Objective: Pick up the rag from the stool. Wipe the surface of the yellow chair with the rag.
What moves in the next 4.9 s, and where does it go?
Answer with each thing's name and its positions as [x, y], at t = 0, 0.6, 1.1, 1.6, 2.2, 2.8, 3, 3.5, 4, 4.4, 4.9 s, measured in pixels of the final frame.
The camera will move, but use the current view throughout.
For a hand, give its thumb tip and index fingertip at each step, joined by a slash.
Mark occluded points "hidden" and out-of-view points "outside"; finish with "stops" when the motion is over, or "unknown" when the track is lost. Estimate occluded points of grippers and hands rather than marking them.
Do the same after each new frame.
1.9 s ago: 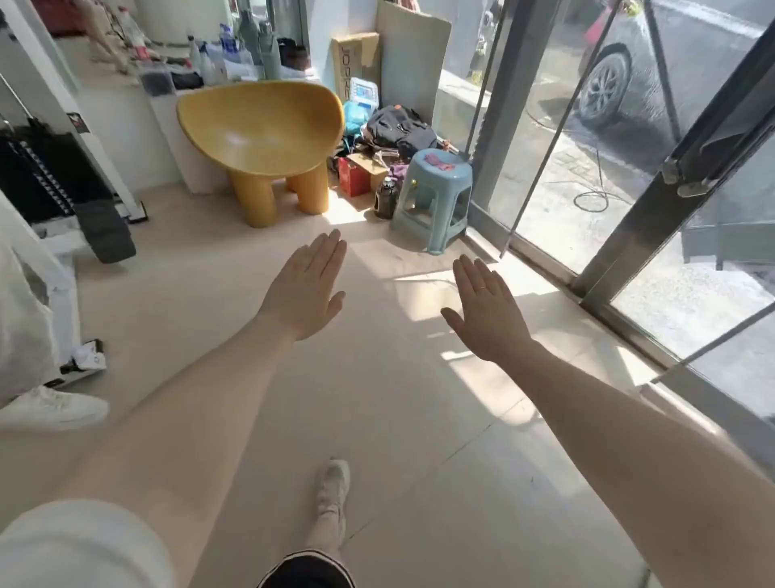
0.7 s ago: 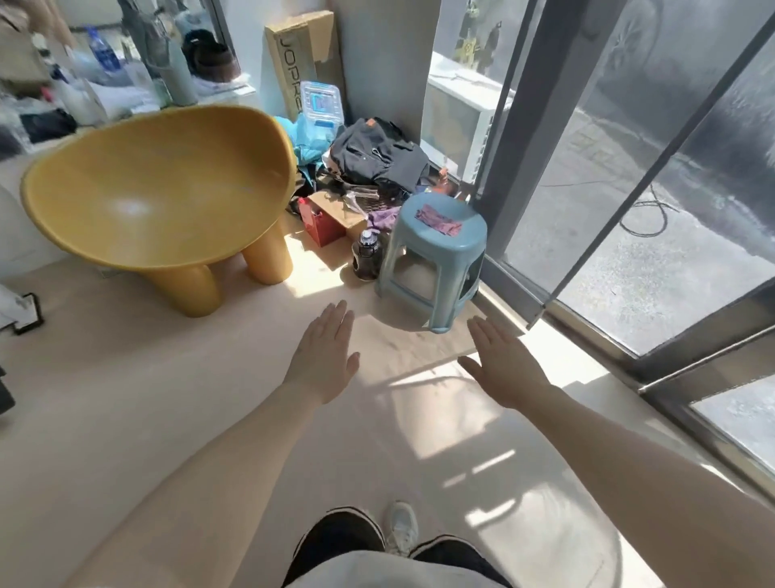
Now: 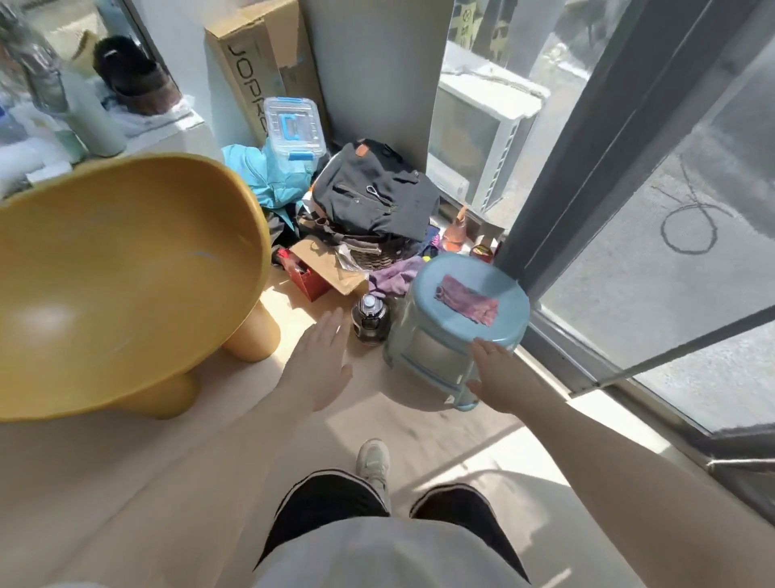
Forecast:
small pink-purple rag: [466, 299] [466, 299] [456, 295] [416, 257] [228, 274] [28, 367] outside outside outside outside [20, 367]
left hand: [352, 351]/[344, 307] [390, 281]/[384, 259] [418, 274]/[411, 261] [407, 242]/[410, 252] [209, 274]/[212, 272] outside outside outside outside outside outside
right hand: [467, 374]/[470, 335] [460, 287]/[463, 267] [453, 292]/[454, 286] [417, 258]/[426, 252] [239, 265]/[225, 254] [47, 340]/[44, 333] outside outside outside outside [18, 379]/[13, 373]

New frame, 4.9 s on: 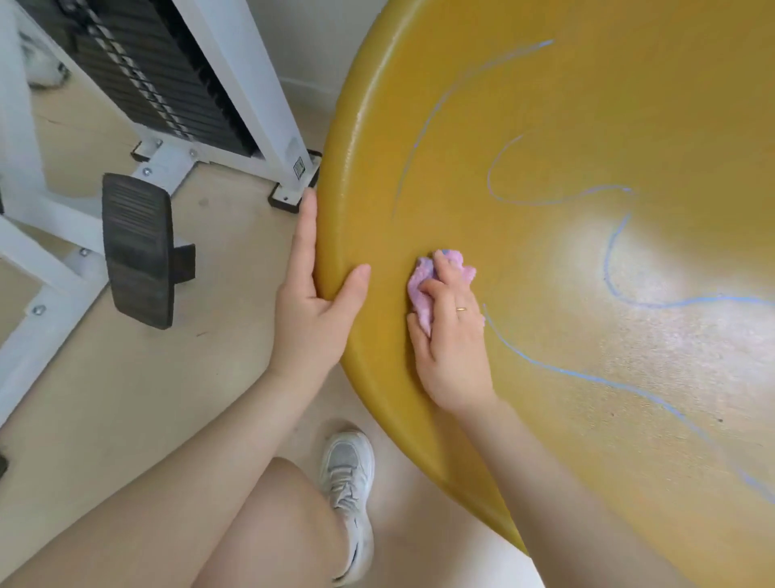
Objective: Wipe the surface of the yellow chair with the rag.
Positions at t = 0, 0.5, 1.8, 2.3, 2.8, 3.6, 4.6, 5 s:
small pink-purple rag: [437, 282] [430, 365] [460, 357] [521, 248] [485, 363] [503, 391] [541, 322] [535, 375]
left hand: [364, 261]/[308, 186] [356, 261]/[306, 195] [397, 324]/[366, 246] [458, 391]/[433, 289] [464, 408]/[447, 302] [484, 431]/[469, 326] [481, 438]/[485, 332] [487, 438]/[487, 338]
right hand: [416, 304]/[419, 280] [386, 423]/[406, 328] [440, 413]/[438, 333] [494, 263]/[503, 225] [473, 409]/[461, 344] [491, 435]/[478, 369] [515, 343]/[522, 298] [499, 408]/[506, 346]

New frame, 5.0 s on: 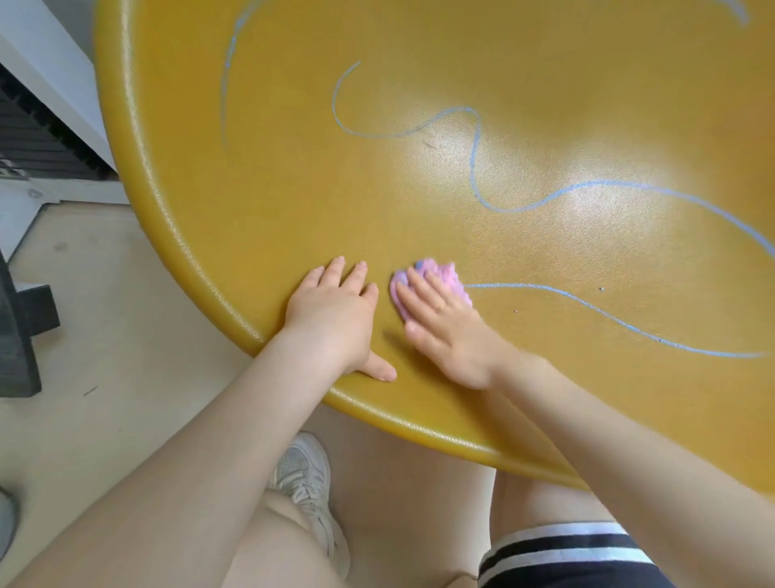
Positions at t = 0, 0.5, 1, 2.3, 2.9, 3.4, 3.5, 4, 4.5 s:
small pink-purple rag: [429, 287] [446, 222] [450, 312] [462, 280] [487, 238] [492, 283] [494, 249] [501, 325] [512, 257]
left hand: [401, 364]/[379, 270] [411, 366]/[385, 274] [413, 366]/[386, 270] [422, 363]/[397, 264] [448, 357]/[430, 261] [454, 355]/[436, 260] [453, 355]/[436, 261] [456, 352]/[444, 268] [455, 354]/[443, 269]
right hand: [399, 325]/[400, 274] [425, 239]/[423, 206] [426, 338]/[427, 287] [433, 304]/[433, 265] [455, 256]/[459, 224] [467, 303]/[459, 267] [466, 268]/[466, 232] [491, 366]/[454, 314] [479, 278]/[481, 243]

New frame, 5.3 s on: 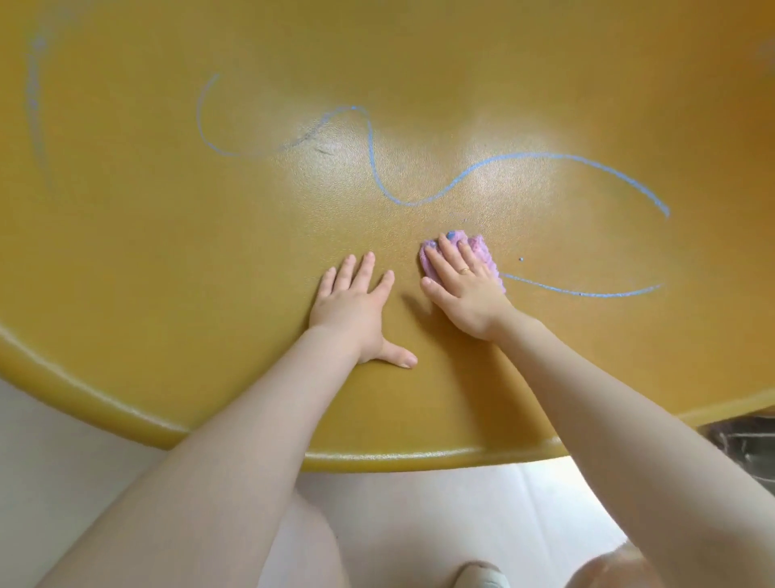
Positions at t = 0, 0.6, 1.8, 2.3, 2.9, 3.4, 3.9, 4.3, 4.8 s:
small pink-purple rag: [460, 259] [480, 254] [494, 293] [510, 230] [539, 228] [548, 339] [549, 291] [573, 324] [592, 310]
left hand: [415, 358]/[391, 260] [428, 361]/[425, 287] [454, 336]/[423, 241] [454, 338]/[424, 241] [472, 345]/[444, 253] [476, 344]/[445, 253] [475, 346]/[446, 260] [509, 348]/[479, 265] [507, 348]/[479, 264]
right hand: [420, 278]/[426, 243] [450, 271]/[451, 238] [488, 335]/[449, 288] [481, 252]/[482, 218] [508, 248]/[509, 212] [558, 379]/[509, 322] [527, 305]/[507, 283] [551, 343]/[529, 319] [554, 335]/[547, 292]

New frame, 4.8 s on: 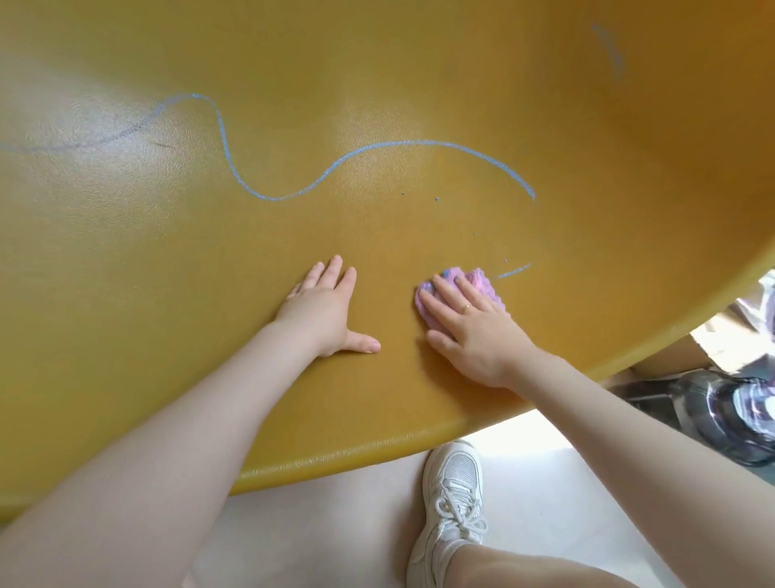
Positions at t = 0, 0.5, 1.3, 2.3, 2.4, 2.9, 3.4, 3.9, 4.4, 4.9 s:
small pink-purple rag: [458, 296] [484, 241] [566, 237] [606, 264] [541, 273] [541, 225] [460, 235] [503, 198] [433, 192] [573, 160]
left hand: [381, 343]/[353, 259] [381, 342]/[352, 260] [431, 334]/[409, 253] [432, 332]/[411, 250] [433, 332]/[412, 251] [431, 333]/[405, 248] [431, 333]/[406, 244] [410, 287]/[364, 202] [410, 286]/[364, 199] [447, 253]/[413, 176]
right hand: [418, 325]/[420, 282] [453, 257]/[449, 226] [522, 250]/[522, 224] [550, 268]/[562, 239] [496, 282]/[502, 252] [518, 244]/[500, 214] [434, 257]/[420, 223] [473, 207]/[471, 175] [413, 208]/[401, 178] [539, 177]/[530, 145]

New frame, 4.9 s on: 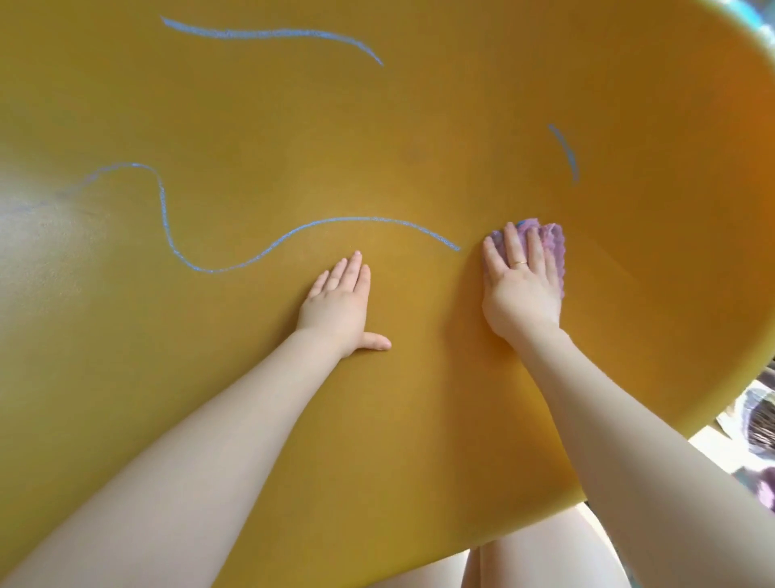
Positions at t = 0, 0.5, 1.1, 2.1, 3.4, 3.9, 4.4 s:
small pink-purple rag: [528, 252] [485, 253] [530, 209] [499, 204] [683, 40] [536, 234] [612, 225]
left hand: [393, 339]/[365, 255] [386, 317]/[379, 246] [410, 262]/[427, 156] [413, 262]/[429, 156] [413, 258]/[424, 161] [432, 251]/[452, 185] [468, 271]/[481, 195]
right hand: [494, 267]/[487, 232] [455, 277]/[447, 246] [491, 237]/[493, 211] [467, 235]/[470, 203] [643, 89]/[644, 27] [524, 265]/[503, 259] [584, 259]/[574, 230]

